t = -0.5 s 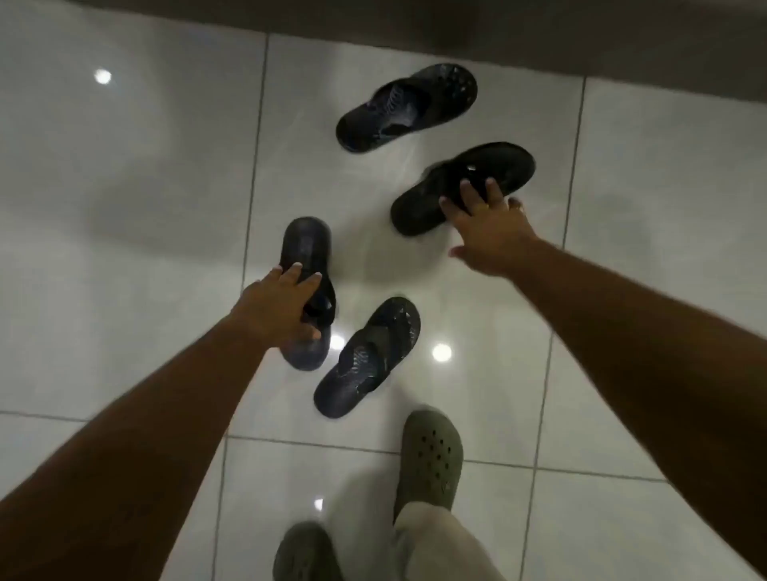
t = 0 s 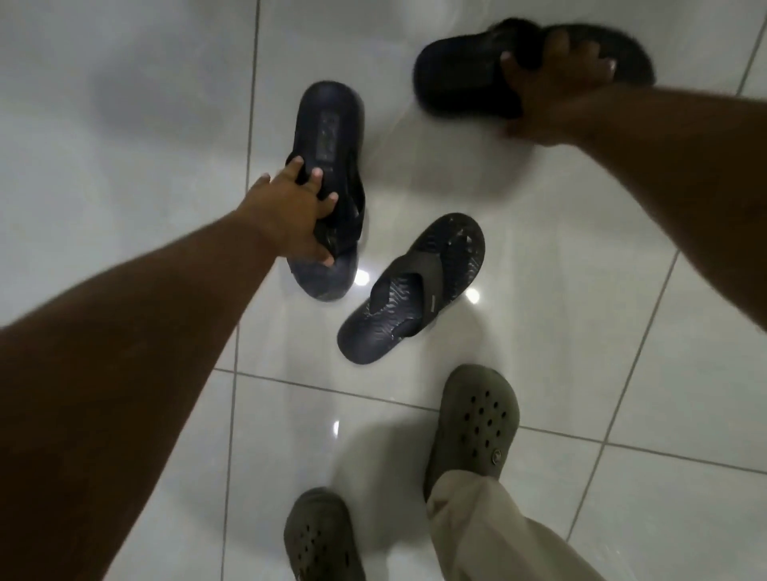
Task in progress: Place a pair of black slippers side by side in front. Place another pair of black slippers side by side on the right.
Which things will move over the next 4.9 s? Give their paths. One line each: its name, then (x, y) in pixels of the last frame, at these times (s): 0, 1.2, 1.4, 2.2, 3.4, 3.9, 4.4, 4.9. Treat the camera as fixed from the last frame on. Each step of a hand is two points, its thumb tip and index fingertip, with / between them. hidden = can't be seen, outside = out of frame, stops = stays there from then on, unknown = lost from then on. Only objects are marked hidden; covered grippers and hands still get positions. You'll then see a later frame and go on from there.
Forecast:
black slipper with heel label: (326, 192) (298, 226) (296, 229) (306, 221) (306, 221) (306, 221) (306, 221) (297, 222)
black slipper with heel label: (531, 72) (383, 213) (382, 215) (385, 209) (385, 209) (385, 209) (385, 209) (384, 216)
black slipper with white pattern: (411, 289) (411, 289) (411, 289) (382, 426) (518, 182) (536, 244) (525, 251) (525, 242)
black slipper with white pattern: hidden hidden hidden hidden outside (632, 224) (598, 254) (599, 252)
left hand: (334, 258)/(336, 191) (306, 285)/(311, 216) (315, 320)/(310, 236) (407, 403)/(391, 388) (543, 226)/(522, 146) (530, 298)/(552, 215) (516, 305)/(544, 226) (318, 281)/(324, 193)
right hand: (505, 133)/(512, 49) (356, 242)/(399, 210) (372, 265)/(419, 217) (561, 353)/(570, 341) (588, 33)/outside (621, 197)/(641, 194) (568, 296)/(589, 241) (393, 288)/(403, 208)

